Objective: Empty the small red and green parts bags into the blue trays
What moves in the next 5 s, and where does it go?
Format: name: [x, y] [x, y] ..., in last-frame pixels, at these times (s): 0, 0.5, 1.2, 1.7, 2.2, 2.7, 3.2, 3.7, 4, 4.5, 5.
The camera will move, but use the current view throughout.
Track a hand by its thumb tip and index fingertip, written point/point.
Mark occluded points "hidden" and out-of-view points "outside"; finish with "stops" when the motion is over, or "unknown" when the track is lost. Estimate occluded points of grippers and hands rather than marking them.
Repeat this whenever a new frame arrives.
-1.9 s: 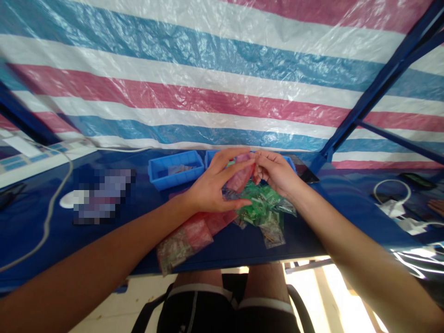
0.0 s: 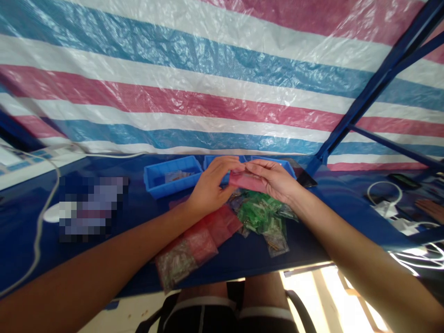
small red parts bag: [247, 180] [246, 157] [265, 168] stops
small green parts bag: hidden hidden hidden [247, 200] [246, 182] [244, 173] [242, 175] [242, 174] [244, 179] [238, 171] [241, 178]
left hand: [244, 184]/[247, 172] [242, 180]/[237, 161] [252, 210]/[256, 201] [253, 214]/[262, 195] [246, 185]/[244, 187] [243, 182]/[242, 172] [240, 183]/[248, 176] [245, 182]/[242, 171] [245, 192]/[250, 169] [242, 179]/[240, 164] [242, 184]/[251, 170]
right hand: [248, 165]/[247, 165] [258, 157]/[259, 153] [268, 163]/[266, 161] [269, 157]/[269, 158] [270, 153]/[271, 158] [243, 176]/[244, 167] [244, 176]/[239, 166] [245, 176]/[245, 167] [247, 173]/[247, 165] [245, 175]/[249, 180] [248, 172]/[251, 178]

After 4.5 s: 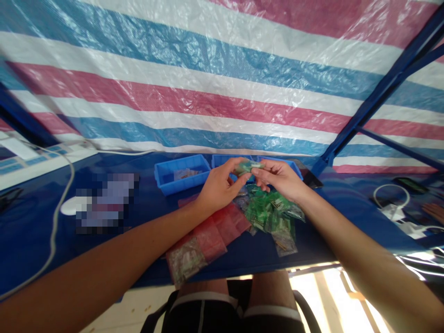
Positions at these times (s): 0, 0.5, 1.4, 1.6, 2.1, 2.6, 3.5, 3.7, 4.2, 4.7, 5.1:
small green parts bag: [247, 169] [251, 175] [247, 169] [249, 171] [248, 172] [252, 173] [244, 182] [245, 179] [247, 168] [254, 166] [209, 153]
left hand: [251, 177]/[249, 162] [252, 182]/[261, 168] [252, 178]/[250, 159] [254, 180]/[252, 168] [253, 182]/[252, 167] [252, 179]/[250, 169] [259, 204]/[242, 210] [259, 204]/[241, 210] [231, 173]/[226, 160] unknown
right hand: [255, 172]/[257, 178] [257, 170]/[260, 176] [256, 171]/[257, 171] [255, 172]/[256, 171] [256, 173]/[256, 172] [257, 173]/[257, 171] [245, 183]/[242, 182] [249, 176]/[247, 173] [255, 167]/[257, 164] [256, 165]/[255, 160] [216, 152]/[209, 148]

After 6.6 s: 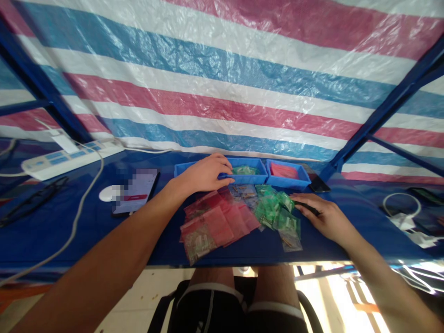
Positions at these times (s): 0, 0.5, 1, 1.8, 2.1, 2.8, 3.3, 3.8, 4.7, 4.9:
small green parts bag: [302, 206] [303, 172] [254, 172] [254, 170] [249, 169] [252, 167] [253, 176] [251, 169] stops
left hand: [235, 181]/[233, 179] [247, 180]/[253, 171] [250, 184]/[256, 182] [250, 178]/[254, 164] [248, 175]/[251, 158] [249, 175]/[257, 163] [250, 180]/[260, 171] [253, 182]/[258, 159] [250, 180]/[255, 162] [255, 184]/[259, 158]
right hand: [300, 209]/[289, 199] [300, 173]/[296, 170] [258, 173]/[248, 164] [251, 180]/[251, 177] [254, 177]/[253, 170] [261, 169]/[256, 169] [257, 172]/[260, 179] [257, 172]/[260, 175] [255, 177]/[256, 178] [256, 174]/[260, 181]

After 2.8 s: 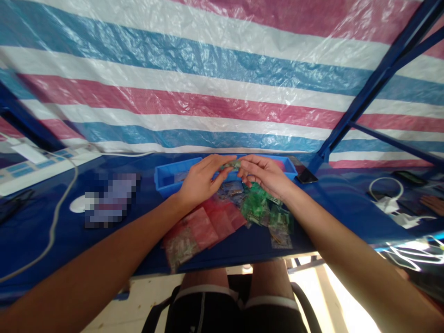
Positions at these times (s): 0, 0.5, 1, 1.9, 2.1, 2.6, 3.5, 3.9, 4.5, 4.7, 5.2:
small green parts bag: [233, 165] [235, 174] [233, 166] [232, 169] [233, 168] [232, 172] [232, 173] [231, 178] [230, 179] [230, 179] [229, 183]
left hand: [230, 173]/[237, 160] [233, 178]/[242, 168] [236, 180]/[238, 156] [233, 178]/[236, 159] [238, 182]/[239, 155] [230, 177]/[239, 165] [234, 180]/[240, 164] [235, 184]/[241, 173] stops
right hand: [241, 166]/[238, 166] [238, 170]/[243, 176] [238, 170]/[243, 172] [235, 175]/[239, 176] [237, 172]/[244, 178] [234, 174]/[237, 172] [235, 174]/[239, 179] [232, 179]/[237, 182] stops

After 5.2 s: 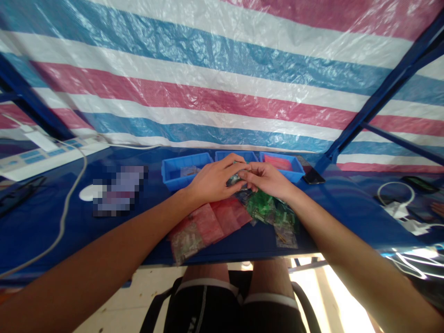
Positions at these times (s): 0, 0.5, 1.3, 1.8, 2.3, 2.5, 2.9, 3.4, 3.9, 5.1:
small green parts bag: [236, 179] [237, 177] [239, 170] [242, 167] [244, 166] [242, 164] [241, 165] [243, 169] stops
left hand: [243, 182]/[250, 169] [244, 183]/[251, 166] [242, 178]/[249, 156] [243, 179]/[251, 153] [242, 173]/[246, 163] [243, 172]/[245, 157] [243, 173]/[243, 153] [243, 175]/[245, 159] stops
right hand: [239, 174]/[239, 179] [242, 171]/[242, 176] [245, 167]/[247, 171] [248, 163]/[249, 167] [250, 159]/[247, 162] [252, 156]/[248, 162] [247, 163]/[248, 164] [249, 160]/[247, 166] [247, 165]/[246, 172] [244, 168]/[244, 173]

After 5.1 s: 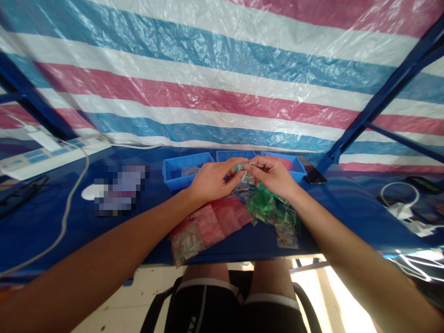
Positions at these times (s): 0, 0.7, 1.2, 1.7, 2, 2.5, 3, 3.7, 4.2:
small green parts bag: [244, 170] [244, 169] [245, 169] [244, 170] [244, 174] [244, 176] [245, 173] [245, 165] [258, 151]
left hand: [243, 175]/[246, 161] [239, 175]/[246, 162] [239, 176]/[247, 163] [239, 175]/[247, 163] [241, 175]/[247, 163] [243, 177]/[250, 164] [241, 176]/[251, 162] [243, 170]/[242, 146] [244, 171]/[242, 143]
right hand: [245, 168]/[245, 173] [242, 174]/[241, 174] [241, 175]/[239, 173] [243, 173]/[240, 172] [245, 172]/[239, 169] [247, 169]/[243, 166] [249, 165]/[245, 163] [248, 167]/[248, 166] [258, 153]/[261, 151]

